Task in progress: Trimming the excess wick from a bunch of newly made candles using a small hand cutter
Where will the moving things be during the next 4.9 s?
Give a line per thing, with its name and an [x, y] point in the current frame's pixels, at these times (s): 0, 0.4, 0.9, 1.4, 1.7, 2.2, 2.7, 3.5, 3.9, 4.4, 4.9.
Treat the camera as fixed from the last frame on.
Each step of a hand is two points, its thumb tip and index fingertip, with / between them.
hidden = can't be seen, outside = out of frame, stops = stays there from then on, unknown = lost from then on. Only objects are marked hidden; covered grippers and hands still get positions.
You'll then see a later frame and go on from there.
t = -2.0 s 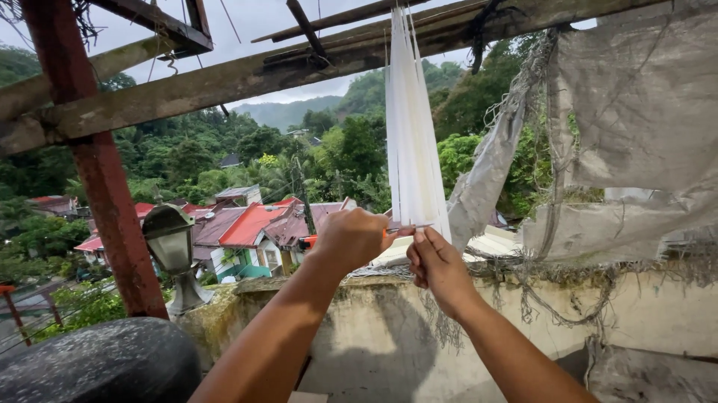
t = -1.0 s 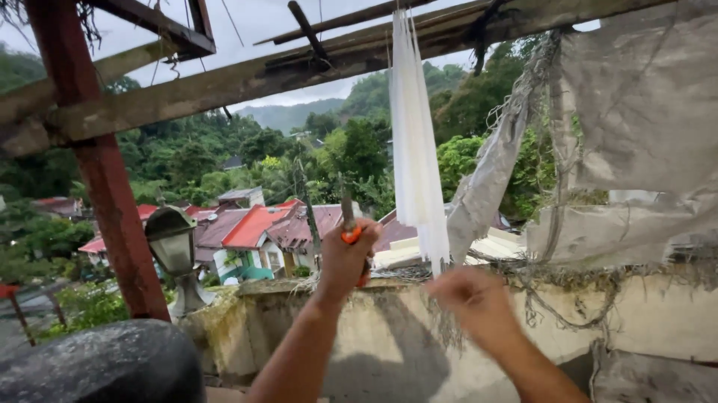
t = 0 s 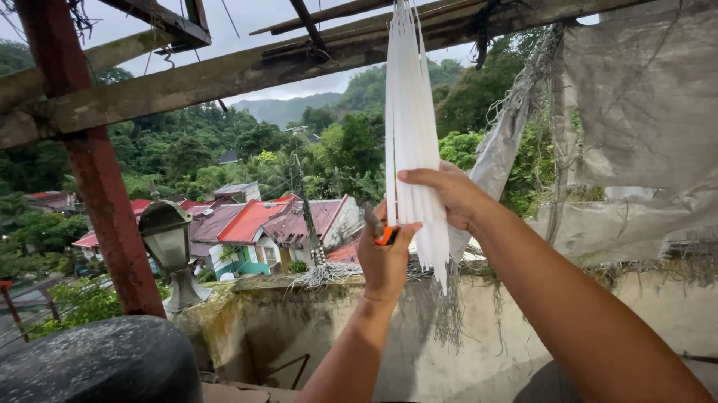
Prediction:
orange and black hand cutter: [386, 235] [379, 239] [400, 258] [366, 266] [336, 246] [350, 234] [364, 237] [387, 246] [399, 252] [355, 237] [364, 237]
left hand: [422, 225]/[392, 202] [407, 226]/[389, 212] [432, 249]/[418, 243] [392, 265]/[381, 263] [379, 243]/[366, 243] [390, 232]/[377, 231] [396, 234]/[385, 232] [413, 242]/[412, 234] [430, 250]/[420, 238] [388, 239]/[373, 237] [395, 236]/[386, 235]
right hand: [403, 175]/[409, 174] [406, 177]/[411, 173] [424, 219]/[444, 195] [414, 230]/[412, 229] [418, 229]/[416, 236] [420, 228]/[410, 231] [430, 229]/[413, 239] [448, 252]/[442, 239] [437, 234]/[445, 227] [424, 231]/[414, 224] [433, 232]/[419, 234]

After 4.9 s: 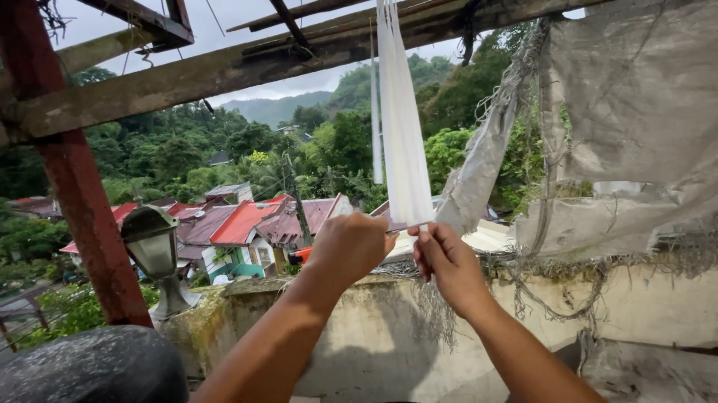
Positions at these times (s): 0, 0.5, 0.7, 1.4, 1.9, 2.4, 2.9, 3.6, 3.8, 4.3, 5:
orange and black hand cutter: [353, 242] [363, 244] [368, 245] [374, 253] [387, 238] [389, 238] [396, 236] [406, 239] [409, 237] [374, 248] [385, 244]
left hand: [386, 240]/[376, 239] [397, 242]/[388, 241] [403, 241]/[393, 238] [383, 265]/[388, 239] [389, 248]/[376, 239] [391, 247]/[376, 240] [400, 243]/[382, 241] [416, 249]/[394, 242] [410, 248]/[396, 242] [391, 261]/[381, 259] [415, 251]/[409, 246]
right hand: [424, 235]/[409, 238] [434, 238]/[418, 247] [433, 239]/[421, 249] [435, 235]/[442, 215] [421, 231]/[422, 226] [427, 235]/[427, 242] [440, 237]/[435, 249] [457, 236]/[445, 253] [438, 255]/[431, 270] [459, 253]/[460, 246] [433, 206]/[433, 201]

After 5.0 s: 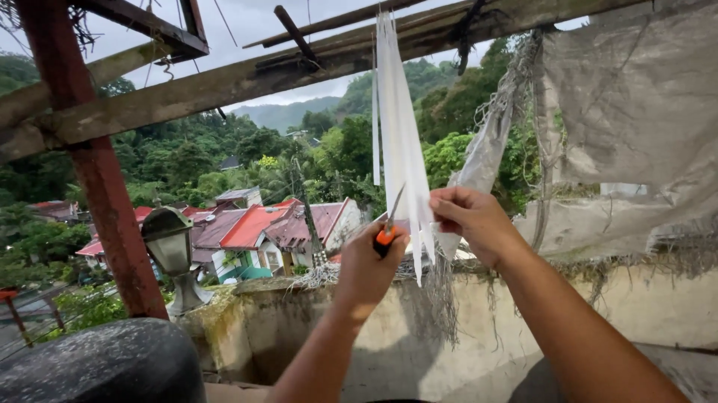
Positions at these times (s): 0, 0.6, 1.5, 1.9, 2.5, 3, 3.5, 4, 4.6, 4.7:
orange and black hand cutter: [385, 237] [390, 244] [380, 250] [385, 238] [398, 241] [369, 267] [381, 235] [397, 234] [375, 249] [368, 248]
left hand: [412, 244]/[406, 240] [420, 234]/[413, 234] [405, 239]/[402, 236] [418, 229]/[408, 226] [419, 231]/[414, 233] [388, 268]/[381, 264] [386, 240]/[373, 234] [400, 236]/[388, 232] [388, 259]/[373, 259] [383, 260]/[371, 256]
right hand: [428, 203]/[429, 199] [412, 212]/[412, 204] [421, 208]/[420, 202] [406, 205]/[413, 205] [412, 207]/[417, 206] [413, 247]/[430, 235] [420, 237]/[414, 231] [430, 233]/[419, 237] [435, 276]/[437, 276] [441, 244]/[455, 239]

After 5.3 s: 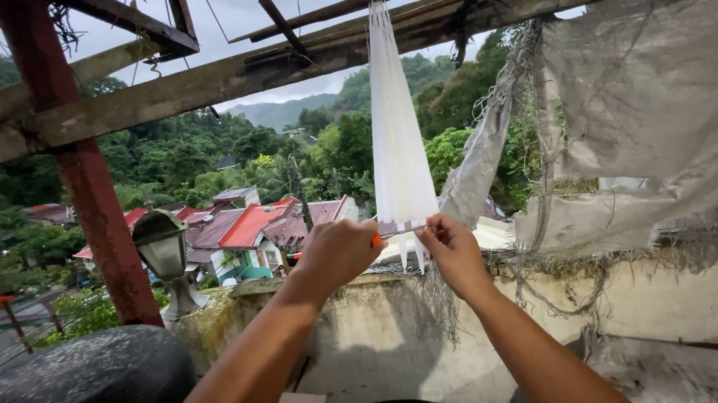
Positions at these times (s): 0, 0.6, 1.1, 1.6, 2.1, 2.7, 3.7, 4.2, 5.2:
orange and black hand cutter: [375, 240] [383, 232] [393, 234] [395, 233] [387, 244] [372, 232] [342, 252] [378, 241] [407, 252]
left hand: [378, 242]/[366, 245] [385, 235]/[375, 234] [394, 237]/[385, 236] [401, 240]/[387, 236] [393, 252]/[374, 258] [371, 235]/[359, 237] [364, 261]/[358, 261] [404, 227]/[379, 208] [408, 229]/[405, 237]
right hand: [418, 233]/[422, 236] [427, 221]/[425, 232] [434, 225]/[418, 237] [438, 227]/[426, 240] [421, 301]/[421, 305] [404, 232]/[404, 233] [435, 300]/[418, 280] [366, 159]/[388, 136] [364, 162]/[359, 142]

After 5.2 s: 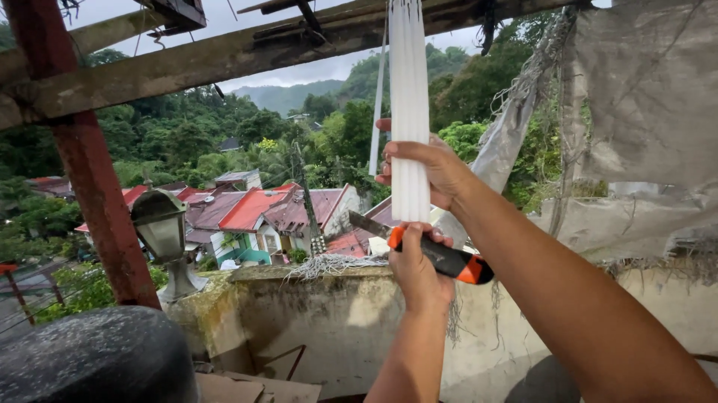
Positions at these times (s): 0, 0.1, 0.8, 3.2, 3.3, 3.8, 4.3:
orange and black hand cutter: [421, 245] [420, 244] [391, 244] outside outside [168, 189] [336, 282]
bunch of white candles: [409, 112] [409, 113] [414, 114] [391, 105] [387, 119] [226, 332] [393, 365]
thin wooden stick: [283, 4] [283, 4] [283, 4] outside outside [247, 173] [471, 278]
left hand: [424, 222]/[420, 230] [423, 222]/[423, 231] [413, 224]/[406, 222] outside outside [208, 188]/[198, 185] [366, 289]/[368, 281]

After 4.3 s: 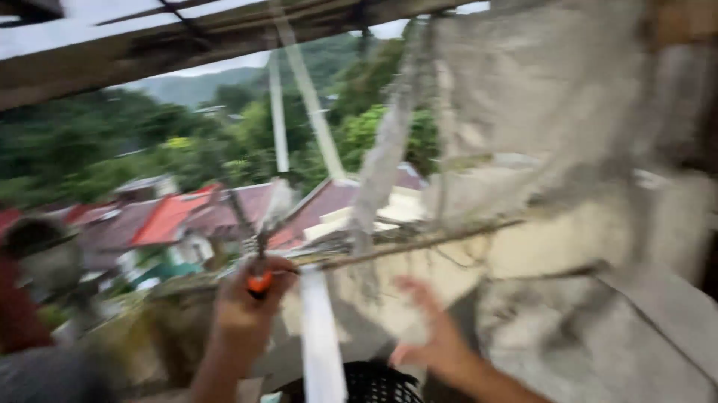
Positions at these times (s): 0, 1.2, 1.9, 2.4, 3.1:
orange and black hand cutter: [259, 280] outside outside hidden hidden
bunch of white candles: [321, 341] outside hidden hidden hidden
thin wooden stick: [365, 256] outside hidden hidden hidden
left hand: [289, 281]/[290, 274] outside unknown

